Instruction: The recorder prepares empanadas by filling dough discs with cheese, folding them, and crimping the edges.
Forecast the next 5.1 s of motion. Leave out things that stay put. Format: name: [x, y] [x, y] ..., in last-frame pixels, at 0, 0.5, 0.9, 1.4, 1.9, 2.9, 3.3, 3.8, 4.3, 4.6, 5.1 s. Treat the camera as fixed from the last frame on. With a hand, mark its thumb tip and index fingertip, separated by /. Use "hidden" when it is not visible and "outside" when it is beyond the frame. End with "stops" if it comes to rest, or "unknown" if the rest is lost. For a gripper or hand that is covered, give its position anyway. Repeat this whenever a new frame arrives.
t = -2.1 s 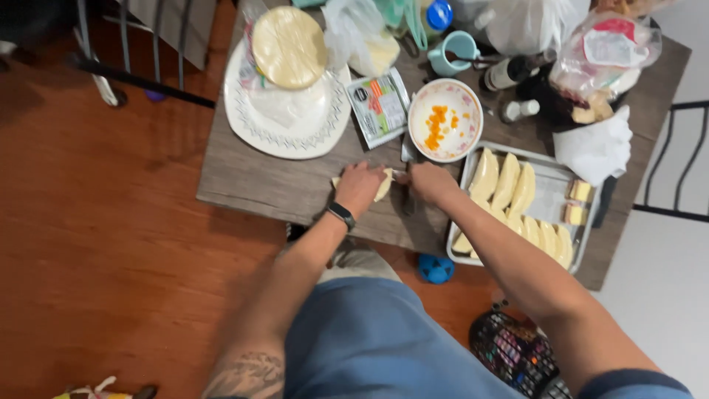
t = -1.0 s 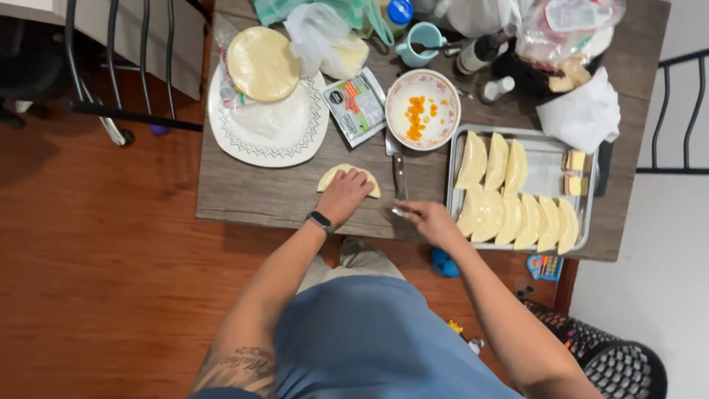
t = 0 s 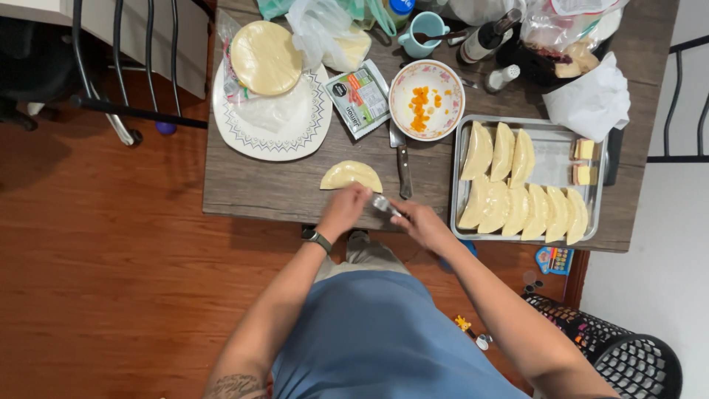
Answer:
half-moon empanada with crimped edge: [351, 175] [364, 176] [366, 177] [361, 172] [362, 171] [364, 168] [364, 166] [366, 166] [366, 171] stops
metal fork: [389, 207] [390, 194] [384, 200] [382, 198] [383, 192] [388, 187] [385, 184] [382, 180] stops
left hand: [369, 190]/[365, 197] [361, 184]/[364, 162] [359, 183]/[370, 166] [369, 183]/[342, 152] [367, 185]/[349, 155] [360, 186]/[363, 159] [365, 185]/[362, 157] [359, 185]/[366, 158] [358, 185]/[369, 164] [363, 180]/[370, 160] [358, 183]/[369, 167]
right hand: [391, 221]/[388, 199] [408, 206]/[390, 190] [400, 207]/[382, 198] [391, 204]/[388, 207] [388, 201]/[381, 201] [399, 202]/[382, 196] [388, 192]/[388, 191] [384, 187]/[383, 186] [391, 186]/[379, 185] [387, 184]/[389, 184] [390, 188]/[375, 182]

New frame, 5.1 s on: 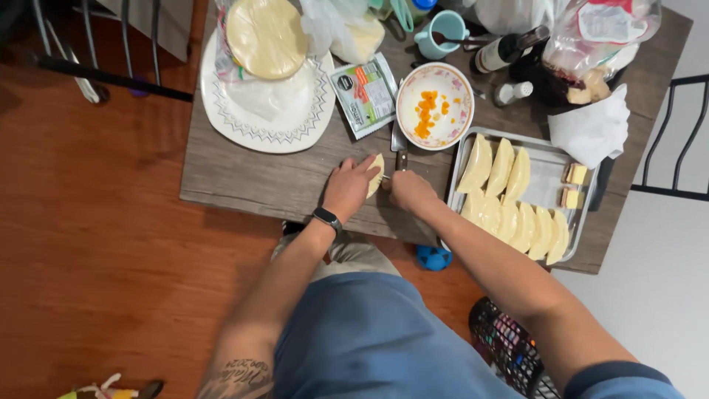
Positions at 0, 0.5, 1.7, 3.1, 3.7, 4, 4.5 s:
half-moon empanada with crimped edge: [374, 177] [372, 181] [370, 182] [383, 179] [368, 180] [331, 162] [280, 129]
metal fork: [387, 180] [387, 172] [382, 170] [425, 176] [417, 193] stops
left hand: [365, 186]/[378, 171] [360, 189]/[377, 175] [361, 185]/[375, 175] [376, 158]/[377, 157] [302, 120]/[281, 117] [259, 73]/[219, 76] [253, 48]/[227, 51]
right hand: [395, 195]/[380, 186] [397, 185]/[382, 179] [392, 177]/[396, 172] [419, 183]/[425, 169] [387, 175]/[378, 176] [340, 153]/[333, 153] [278, 114]/[282, 118]

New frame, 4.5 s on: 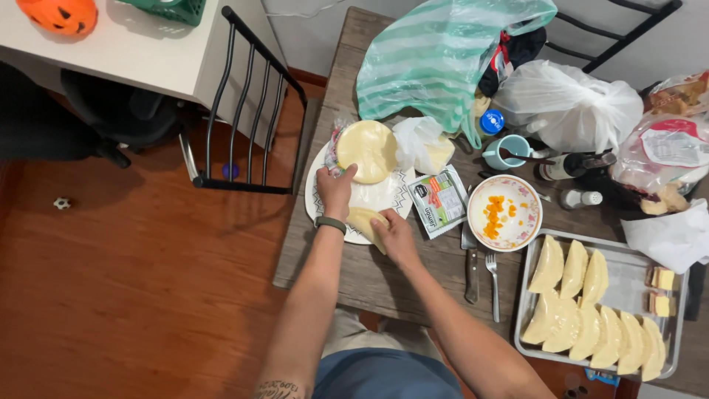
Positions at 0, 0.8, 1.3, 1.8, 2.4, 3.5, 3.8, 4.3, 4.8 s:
half-moon empanada with crimped edge: [367, 225] [347, 248] [336, 229] [346, 224] stops
stack of dough discs on plastic wrapper: [367, 152] [364, 125] [388, 129] stops
left hand: [356, 166]/[331, 166] [350, 132]/[335, 129] [318, 200]/[312, 183] [407, 251]/[413, 234] [602, 329]/[615, 321] [601, 285]/[605, 275] [486, 233]/[488, 222] [381, 171]/[373, 149] [378, 168]/[368, 143]
right hand: [373, 219]/[374, 220] [349, 236]/[352, 236] [339, 225]/[344, 216] [412, 249]/[417, 236] [576, 320]/[577, 312] [570, 272]/[569, 267] [481, 228]/[479, 225] [394, 159]/[388, 143] [383, 151]/[388, 146]

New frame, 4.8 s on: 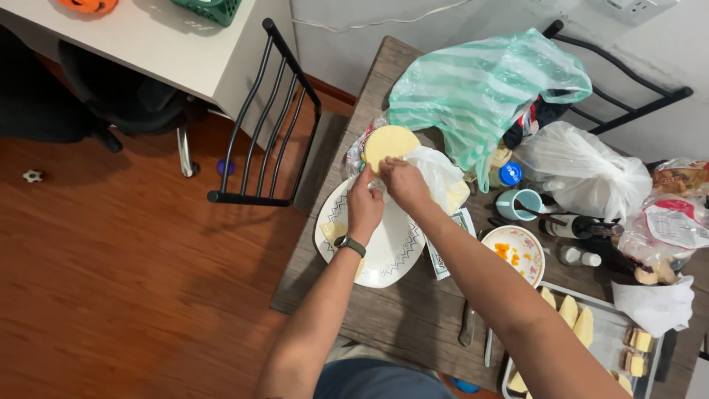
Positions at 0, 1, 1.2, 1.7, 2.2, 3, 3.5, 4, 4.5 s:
single pale dough disc: hidden [390, 150] [390, 151] [399, 145] [413, 204] [415, 303] stops
left hand: [373, 190]/[367, 164] [372, 195]/[366, 167] [371, 196]/[371, 173] [376, 205]/[376, 178] [399, 213]/[404, 199] [421, 332]/[422, 301] [444, 343]/[450, 317] [615, 394]/[632, 376] [632, 370]/[624, 351]
right hand: [380, 174]/[386, 171] [381, 179]/[386, 177] [384, 173]/[389, 169] [411, 147]/[413, 152] [426, 239]/[425, 235] [448, 334]/[455, 313] [459, 343]/[464, 325] [632, 383]/[633, 377] [644, 367]/[659, 362]

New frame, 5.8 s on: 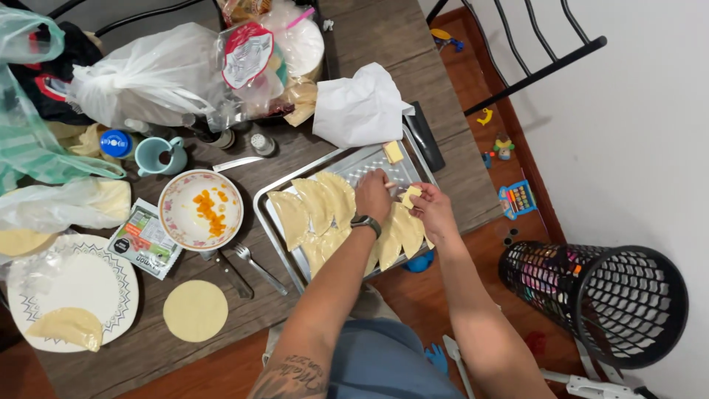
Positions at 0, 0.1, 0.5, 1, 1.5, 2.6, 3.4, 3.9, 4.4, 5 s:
single pale dough disc: [195, 310] [195, 310] [195, 310] [195, 310] [195, 310] [195, 310] [195, 310] [194, 313] [210, 303] [200, 314]
piece of cheese with ham: [411, 197] [411, 198] [351, 223] [239, 294] [177, 340] [200, 317] [183, 315] [184, 313] [184, 313] [171, 331]
piece of cheese with ham: [390, 186] [395, 190] [344, 221] [238, 287] [186, 324] [189, 331] [190, 333] [194, 330] [194, 330] hidden
left hand: [395, 190]/[385, 182] [390, 181]/[383, 184] [334, 223]/[347, 212] [218, 300]/[233, 278] [163, 339]/[172, 317] [173, 343]/[177, 333] [180, 343]/[164, 343] [171, 345]/[149, 337] [174, 334]/[171, 338] [170, 340]/[178, 336]
right hand: [411, 196]/[413, 186] [413, 197]/[412, 187] [351, 227]/[346, 211] [231, 305]/[221, 290] [164, 355]/[150, 336] [191, 321]/[188, 312] [180, 321]/[172, 307] [179, 313]/[177, 300] [204, 303]/[210, 297] [176, 326]/[180, 318]

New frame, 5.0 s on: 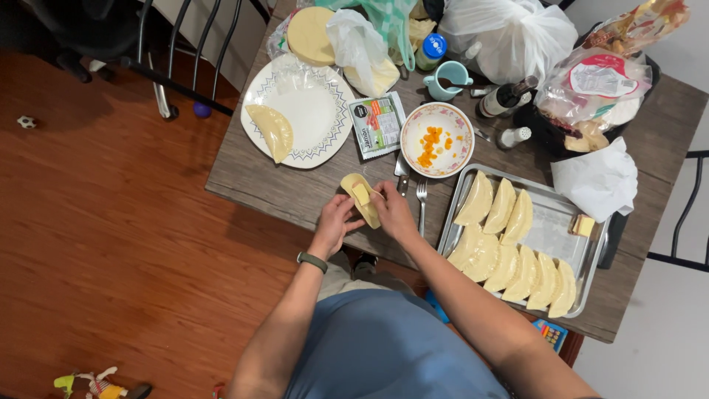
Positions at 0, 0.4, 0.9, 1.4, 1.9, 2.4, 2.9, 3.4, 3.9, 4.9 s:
single pale dough disc: [361, 199] [361, 198] [360, 197] [370, 196] [375, 195] [381, 195] [380, 197] [385, 192] [393, 204] [383, 205]
left hand: [352, 199]/[355, 201] [357, 204]/[352, 190] [357, 199]/[345, 184] [371, 204]/[361, 187] [371, 200]/[369, 188] [383, 203]/[374, 192] [378, 195]/[372, 188] [374, 198]/[374, 185] [387, 205]/[388, 195] [395, 198]/[389, 193]
right hand: [373, 194]/[377, 191] [370, 198]/[376, 188] [369, 218]/[368, 189] [381, 209]/[376, 193] [388, 215]/[384, 186] [392, 207]/[387, 188] [398, 196]/[391, 189] [408, 182]/[402, 185] [397, 176]/[410, 187] [399, 182]/[398, 192]

